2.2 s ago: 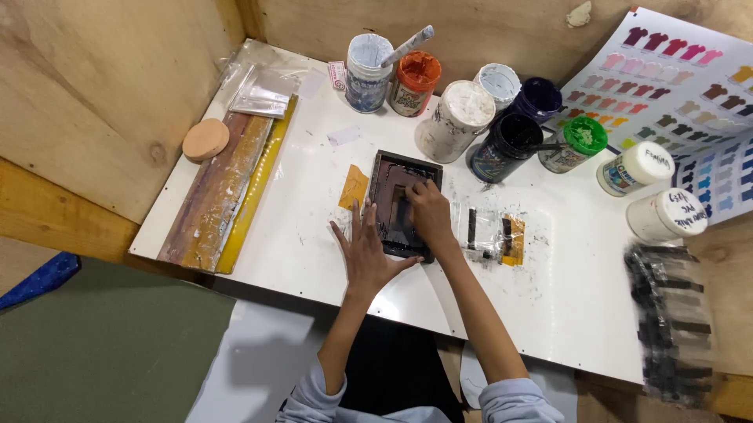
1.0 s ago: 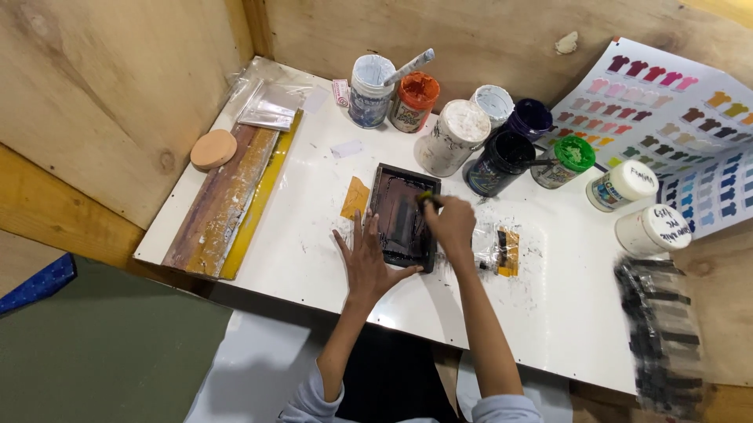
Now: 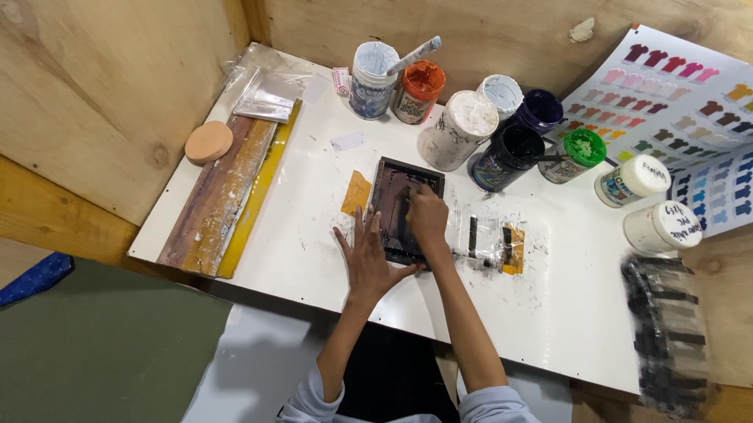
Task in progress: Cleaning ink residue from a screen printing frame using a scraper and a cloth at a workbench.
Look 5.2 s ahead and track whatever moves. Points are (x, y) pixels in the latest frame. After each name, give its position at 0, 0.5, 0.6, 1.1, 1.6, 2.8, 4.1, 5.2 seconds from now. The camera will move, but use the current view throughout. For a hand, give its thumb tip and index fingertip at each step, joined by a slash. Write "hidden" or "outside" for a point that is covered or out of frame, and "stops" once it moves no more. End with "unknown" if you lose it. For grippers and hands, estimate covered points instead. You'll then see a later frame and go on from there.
small yellow squeegee: (412, 195) (415, 233) (416, 241) (435, 231) (440, 181) (473, 221) (440, 185) (441, 304)
right hand: (414, 202)/(412, 199) (413, 232)/(401, 228) (413, 238)/(401, 233) (416, 216)/(410, 213) (418, 193)/(412, 189) (431, 201)/(437, 198) (427, 189)/(429, 187) (412, 243)/(403, 241)

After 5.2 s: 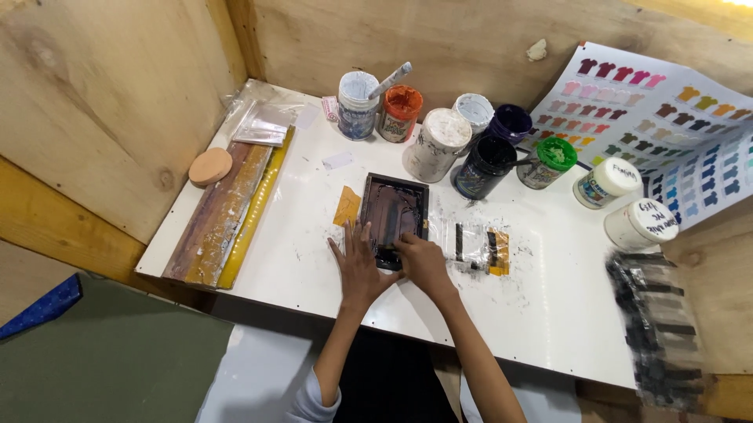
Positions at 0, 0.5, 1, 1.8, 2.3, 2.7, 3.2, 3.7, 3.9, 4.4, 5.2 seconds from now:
black screen printing frame: (393, 223) (395, 225) (395, 225) (395, 224) (394, 223) (381, 221) (352, 215) (353, 215) (352, 215) (352, 215) (315, 205)
small yellow squeegee: (391, 248) (409, 221) (399, 189) (427, 168) stops
clear plastic sheet with black stripes: (464, 244) (464, 244) (464, 244) (464, 244) (464, 244) (464, 244) (441, 232) (444, 229) (448, 229) (447, 229) (442, 226)
left hand: (403, 273)/(371, 225) (402, 273)/(365, 228) (403, 273)/(369, 241) (403, 271)/(360, 240) (398, 266)/(360, 237) (382, 267)/(344, 235) (351, 260)/(317, 234) (350, 260)/(320, 248) (350, 259)/(319, 251) (348, 259)/(317, 252) (330, 252)/(295, 255)
right hand: (403, 251)/(395, 249) (414, 220)/(415, 208) (408, 189)/(405, 181) (455, 204)/(459, 191) (506, 246)/(514, 233) (504, 246)/(514, 235) (473, 240)/(476, 224) (471, 242)/(465, 223) (475, 241)/(472, 216) (476, 243)/(476, 228) (485, 234)/(509, 220)

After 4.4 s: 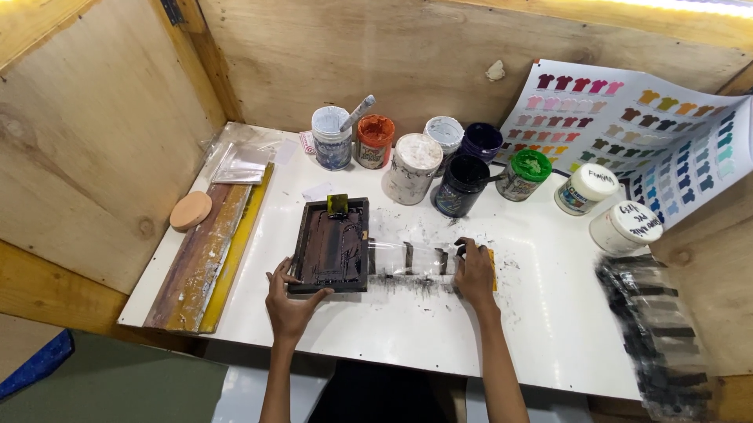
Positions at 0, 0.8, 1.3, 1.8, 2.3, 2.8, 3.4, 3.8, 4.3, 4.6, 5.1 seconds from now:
black screen printing frame: (331, 246) (293, 239) (285, 237) (221, 270) (216, 275) stops
clear plastic sheet with black stripes: (408, 257) (403, 255) (403, 254) (399, 255) (402, 253) (404, 255) (486, 251) (592, 220) (691, 222) (685, 293) (674, 323)
left hand: (330, 290)/(298, 286) (311, 285)/(276, 292) (304, 286)/(249, 269) (236, 317)/(176, 301) (233, 331)/(176, 325) (399, 344)/(388, 326) (367, 293)/(354, 275) stops
right hand: (461, 261)/(459, 246) (468, 251)/(491, 235) (465, 254)/(472, 242) (459, 258)/(469, 246) (464, 260)/(471, 250) (467, 267)/(467, 250) (561, 263)/(556, 240) (693, 215)/(685, 205) outside (739, 348)/(752, 348) (709, 387)/(723, 382)

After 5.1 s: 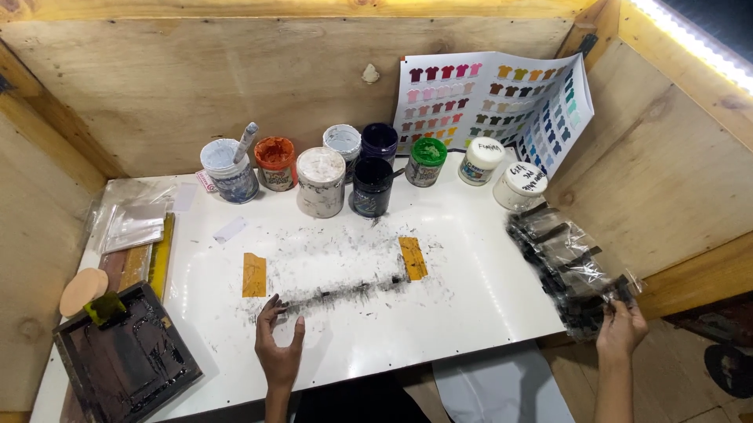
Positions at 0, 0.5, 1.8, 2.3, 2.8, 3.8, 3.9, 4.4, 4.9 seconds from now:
clear plastic sheet with black stripes: (574, 256) (572, 263) (539, 252) stops
blank clear plastic sheet: hidden hidden hidden (122, 220) (89, 225) (271, 272) (279, 281) (285, 280) (315, 261)
left hand: (300, 319)/(285, 309) (300, 320)/(285, 309) (166, 250)/(134, 234) (105, 247)/(64, 213) (76, 210)/(14, 189) (224, 289)/(158, 292) (237, 300)/(164, 317) (276, 341)/(230, 361) (237, 308)/(256, 262)
right hand: (611, 300)/(619, 293) (609, 317)/(620, 310) (463, 287)/(470, 269) unknown

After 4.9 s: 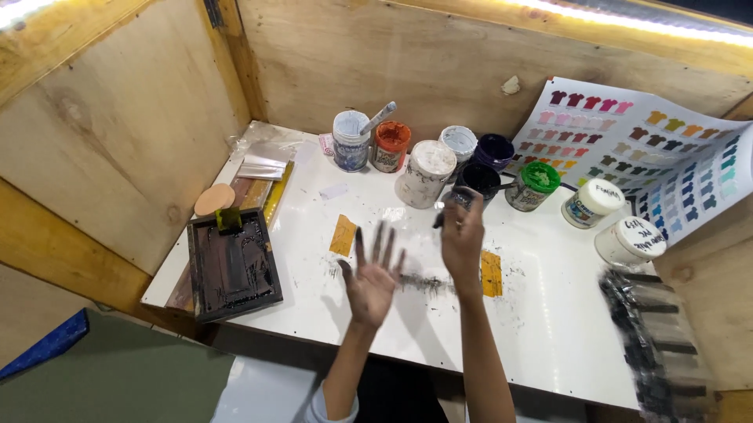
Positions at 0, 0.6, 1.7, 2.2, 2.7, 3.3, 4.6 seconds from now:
left hand: (334, 257)/(359, 224) (344, 234)/(348, 227) (364, 242)/(359, 236) (365, 243)/(357, 235) (364, 243)/(356, 235) (375, 250)/(366, 230) (327, 266)/(316, 252)
right hand: (453, 199)/(455, 191) (474, 238)/(482, 233) (469, 244)/(482, 234) stops

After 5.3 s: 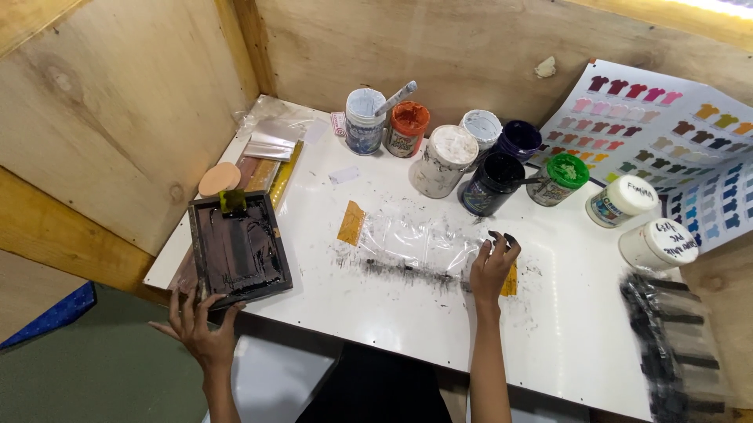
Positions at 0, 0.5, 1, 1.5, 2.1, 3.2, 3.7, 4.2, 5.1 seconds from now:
black screen printing frame: (239, 248) (353, 247) (445, 262) (471, 265) stops
small yellow squeegee: (233, 201) (233, 201) (233, 201) (233, 201) (233, 201) (478, 227) (489, 237) (489, 235) (498, 232)
blank clear plastic sheet: (424, 244) (432, 251) (387, 239) (399, 240) stops
left hand: (241, 303)/(222, 299) (339, 305)/(324, 294) (429, 309)/(419, 295) (459, 311)/(445, 299) (457, 309)/(453, 298) (461, 308)/(452, 304) stops
right hand: (489, 243)/(495, 233) (484, 242)/(478, 239) (502, 252)/(500, 250) (501, 263)/(510, 247) (506, 263)/(511, 248) (480, 231)/(487, 213) (500, 239)/(502, 231) (499, 237)/(502, 230) (496, 234)/(497, 230)

